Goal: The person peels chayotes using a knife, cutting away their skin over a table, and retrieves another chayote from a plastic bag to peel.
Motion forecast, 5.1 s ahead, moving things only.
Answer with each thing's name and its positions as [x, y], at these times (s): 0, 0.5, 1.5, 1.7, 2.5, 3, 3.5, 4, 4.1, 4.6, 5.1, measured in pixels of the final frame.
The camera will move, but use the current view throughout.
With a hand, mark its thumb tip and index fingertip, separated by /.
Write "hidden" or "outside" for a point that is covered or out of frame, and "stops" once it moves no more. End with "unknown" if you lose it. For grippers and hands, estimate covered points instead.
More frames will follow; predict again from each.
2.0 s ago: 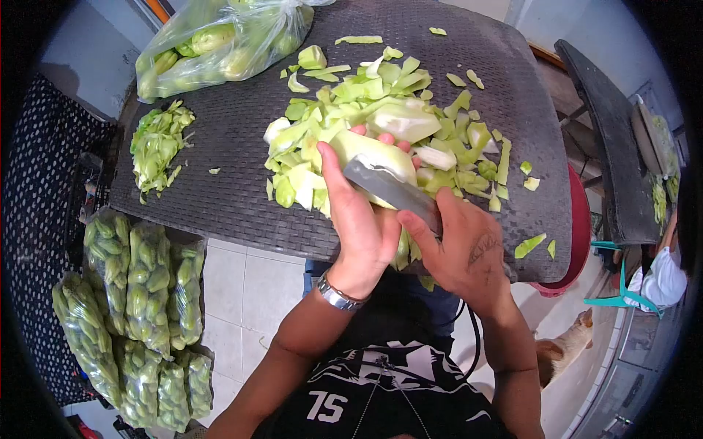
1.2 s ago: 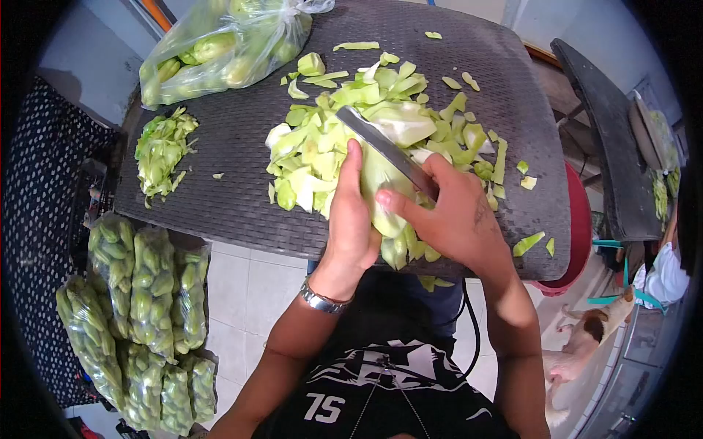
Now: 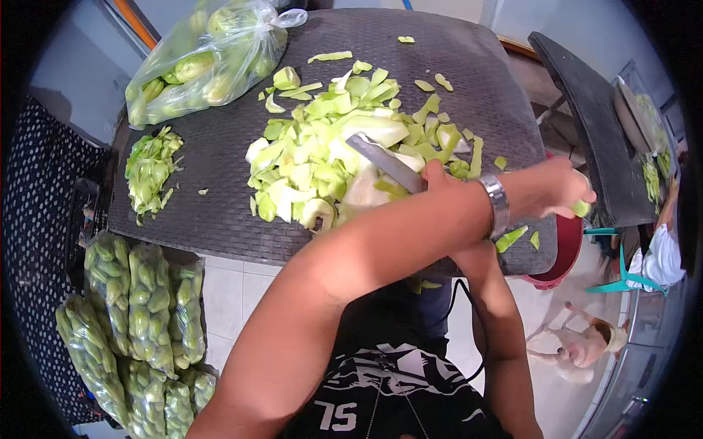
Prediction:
kitchen knife: [391, 166] [413, 173] [432, 148] [408, 155] [337, 210] [347, 202] [353, 185] [405, 166] [387, 174] [348, 217] [405, 190]
peeled chayote half: [380, 131] [380, 131] [348, 131] [327, 158] [336, 171] [344, 175] [344, 186] [325, 177] [314, 174] [308, 171] [302, 182]
left hand: [591, 193]/[583, 196] [413, 97]/[411, 81] [373, 133]/[364, 121] [322, 133]/[341, 127] [312, 157]/[335, 135] [325, 161]/[350, 143] [328, 162]/[355, 145] [294, 149]/[327, 142] [269, 150]/[313, 140] [255, 160]/[305, 136] [338, 193]/[329, 133]
right hand: [408, 215]/[425, 184] [431, 194]/[444, 182] [448, 177]/[466, 196] [431, 180]/[452, 196] [345, 240]/[366, 149] [364, 227]/[368, 155] [378, 217]/[374, 162] [419, 180]/[410, 210] [410, 198]/[418, 213] [364, 243]/[400, 236] [414, 212]/[458, 208]

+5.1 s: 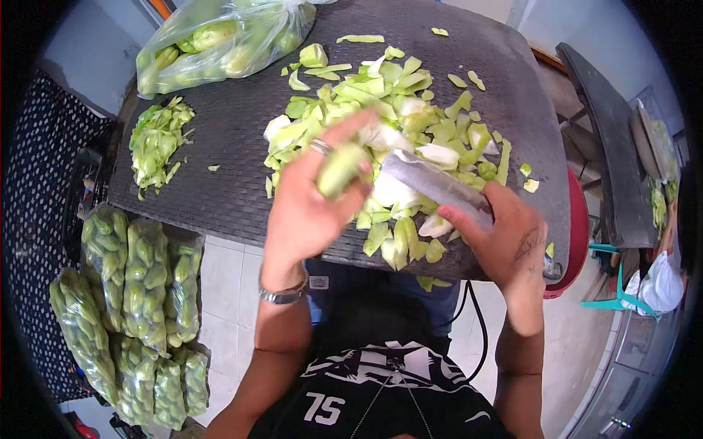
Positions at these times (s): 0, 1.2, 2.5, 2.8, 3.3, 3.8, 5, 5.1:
kitchen knife: [439, 188] [387, 208] [392, 203] [390, 204] [405, 216] [425, 167] [413, 173] [414, 173]
peeled chayote half: [342, 169] [355, 154] [353, 161] [349, 164] [339, 145] [359, 153] [363, 148] [364, 148]
left hand: [374, 184]/[370, 117] [284, 135]/[354, 117] [283, 149]/[351, 131] [273, 166]/[340, 135] [271, 126]/[334, 103] [325, 113]/[361, 112] [328, 101]/[369, 110] [329, 101]/[371, 110]
right hand: [447, 211]/[490, 212] [400, 241]/[447, 237] [402, 230]/[450, 226] [400, 231]/[448, 223] [428, 247]/[446, 237] [436, 211]/[447, 206] [430, 221]/[444, 215] [431, 221]/[445, 214]

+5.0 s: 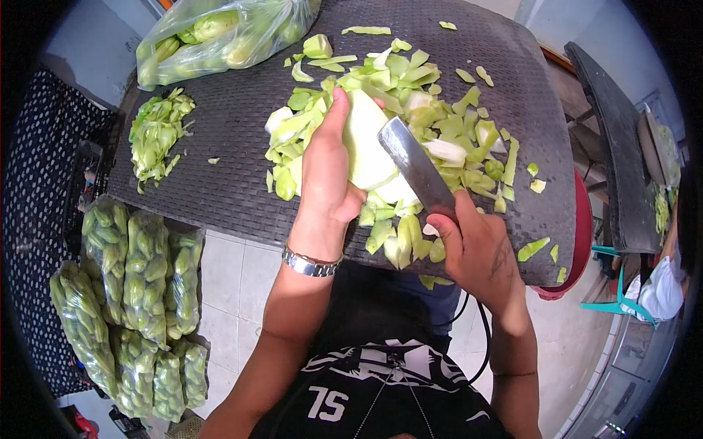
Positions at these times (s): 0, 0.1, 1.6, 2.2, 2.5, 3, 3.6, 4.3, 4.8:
kitchen knife: [420, 170] [420, 170] [422, 180] [411, 186] [383, 200] [392, 182] [383, 175] [441, 132] [443, 180]
peeled chayote half: [368, 143] [369, 143] [376, 146] [367, 142] [367, 141] [369, 142] [377, 153] [356, 154] [357, 131]
left hand: [331, 93]/[375, 103] [333, 93]/[376, 103] [331, 109]/[383, 106] [314, 113]/[363, 96] [302, 126]/[352, 99] [298, 135]/[350, 105] [302, 142]/[356, 119] [305, 112]/[355, 107] [347, 83]/[368, 97]
right hand: [435, 220]/[450, 214] [436, 221]/[451, 214] [432, 221]/[441, 214] [434, 219]/[454, 211] [401, 238]/[438, 211] [409, 214]/[446, 195] [401, 206]/[436, 195] [456, 175]/[463, 200] [463, 177]/[489, 196]

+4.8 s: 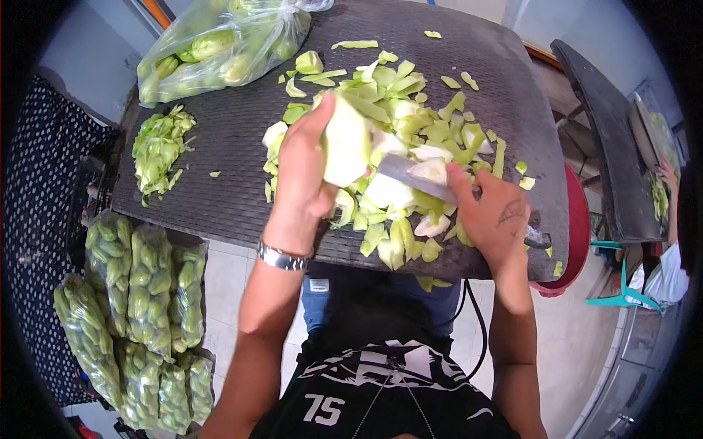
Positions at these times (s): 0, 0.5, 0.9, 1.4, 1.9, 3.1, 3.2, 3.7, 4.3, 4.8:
kitchen knife: [431, 182] [379, 176] [424, 199] [441, 164] [441, 162] [437, 166] [438, 166] [444, 193] [406, 244] [401, 230]
peeled chayote half: [345, 140] [571, 182] hidden hidden hidden hidden hidden hidden hidden hidden
whole green chayote: hidden hidden hidden hidden hidden hidden hidden [168, 53] [162, 70] [211, 114]
large pile of chayote peels: [382, 151] [382, 151] [382, 151] [382, 151] [382, 151] [382, 151] [382, 151] [382, 151] [382, 151] [366, 135]
left hand: [334, 97]/[354, 108] [579, 171]/[571, 175] [527, 139]/[525, 145] [205, 42]/[191, 44] [235, 45]/[201, 35] [195, 82]/[191, 78] [197, 79]/[193, 72] [188, 57]/[167, 61] [155, 66]/[167, 61] [195, 113]/[221, 97]
right hand: [448, 178]/[477, 196] [432, 197]/[445, 167] [455, 169]/[461, 183] [448, 192]/[476, 194] [449, 188]/[477, 191] [446, 193]/[474, 193] [446, 196]/[474, 194] [471, 229]/[484, 208] [443, 257]/[458, 252] [440, 243]/[453, 233]

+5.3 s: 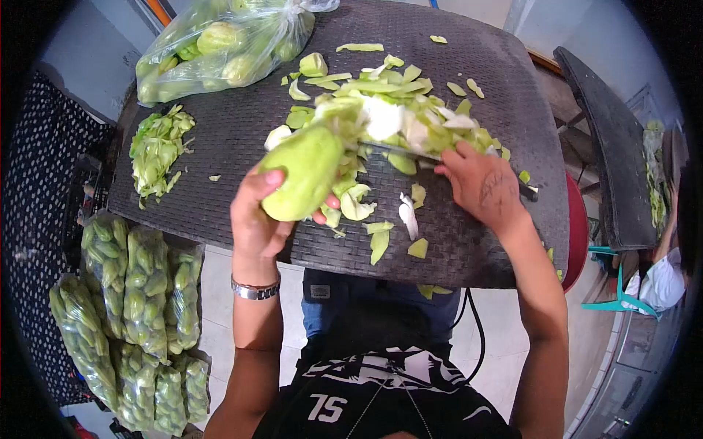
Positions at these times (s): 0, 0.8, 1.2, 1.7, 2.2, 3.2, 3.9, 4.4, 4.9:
kitchen knife: [406, 151] [427, 246] [426, 173] [431, 150] [379, 212] [394, 163] [433, 139] [386, 204] [384, 213]
whole green chayote: [301, 172] [306, 131] [325, 167] [366, 186] [400, 189] [415, 213] [387, 163] [397, 175] [404, 187]
large pile of chayote peels: [382, 121] [386, 110] [381, 101] [378, 108] stops
left hand: [274, 167]/[315, 141] [297, 114]/[319, 116] [273, 131]/[346, 127] [381, 193]/[385, 161] [421, 231]/[400, 179] [424, 225]/[406, 176] [360, 157]/[379, 144] [361, 156]/[399, 157] [379, 161]/[403, 161]
right hand: [443, 170]/[455, 167] [465, 258]/[481, 254] [460, 188]/[471, 186] [459, 181]/[476, 179] [401, 247]/[431, 163] [435, 198]/[433, 174] [448, 184]/[444, 188] [404, 243]/[451, 208] [402, 244]/[450, 212]

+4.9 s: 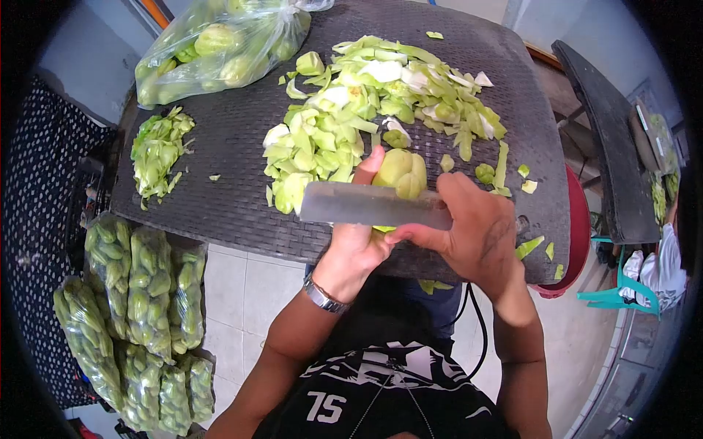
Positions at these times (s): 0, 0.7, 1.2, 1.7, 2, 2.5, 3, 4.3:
kitchen knife: [379, 206] [378, 207] [398, 170] [420, 136] [415, 134] [404, 129] [371, 224] [373, 209]
whole green chayote: [400, 181] [397, 176] [394, 191] [389, 203] [378, 188] [373, 176] [393, 188] [397, 177]
left hand: [374, 155]/[399, 156] [361, 147]/[404, 158] [369, 150]/[400, 162] [357, 155]/[406, 176] [346, 151]/[389, 159] [401, 187]/[371, 146] [424, 244]/[386, 159] [367, 149]/[403, 152]
right hand: [397, 237]/[445, 205] [395, 240]/[438, 205] [423, 207]/[460, 202] [443, 162]/[477, 177] [454, 153]/[467, 185] [441, 171]/[463, 188] [402, 249]/[447, 207] [397, 242]/[441, 207]

